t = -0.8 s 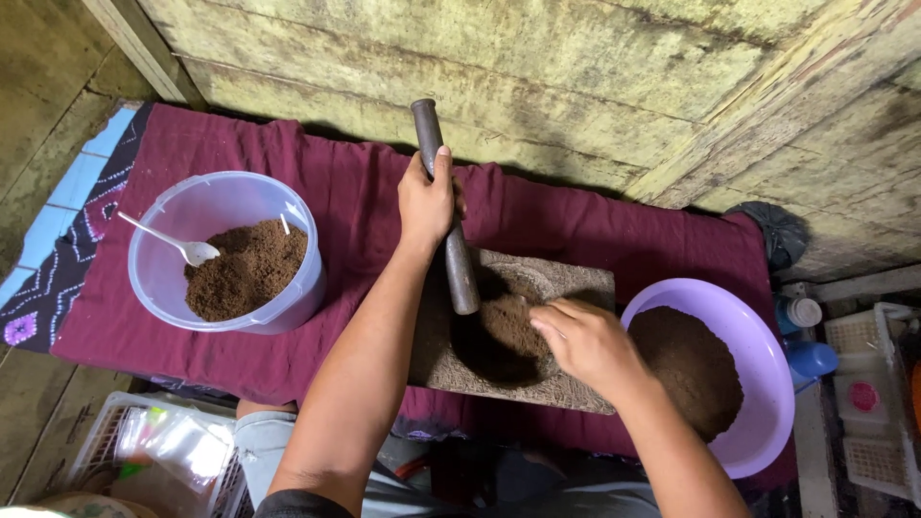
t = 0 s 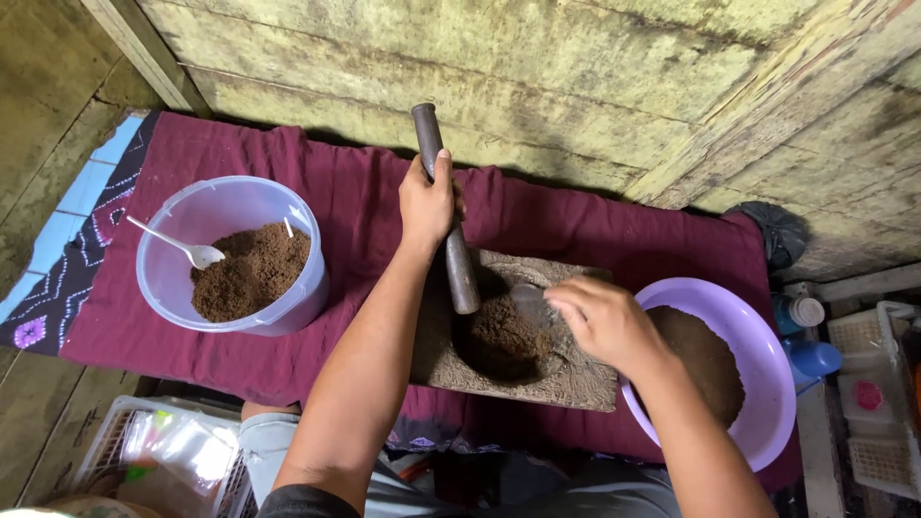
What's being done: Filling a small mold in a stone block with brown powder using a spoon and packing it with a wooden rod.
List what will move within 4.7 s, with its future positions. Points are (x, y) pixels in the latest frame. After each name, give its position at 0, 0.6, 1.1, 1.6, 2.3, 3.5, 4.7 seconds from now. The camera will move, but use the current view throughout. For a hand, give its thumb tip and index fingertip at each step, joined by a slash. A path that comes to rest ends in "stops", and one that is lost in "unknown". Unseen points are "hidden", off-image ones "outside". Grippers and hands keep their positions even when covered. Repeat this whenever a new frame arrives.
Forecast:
small grey spoon: (547, 302) (524, 302) (539, 344) (550, 299) (518, 329) (534, 361) (547, 328)
right hand: (559, 301)/(547, 307) (532, 300)/(520, 299) (551, 353)/(539, 362) (551, 316)/(538, 305) (523, 356)/(518, 341) (546, 353)/(534, 366) (549, 337)/(554, 346)

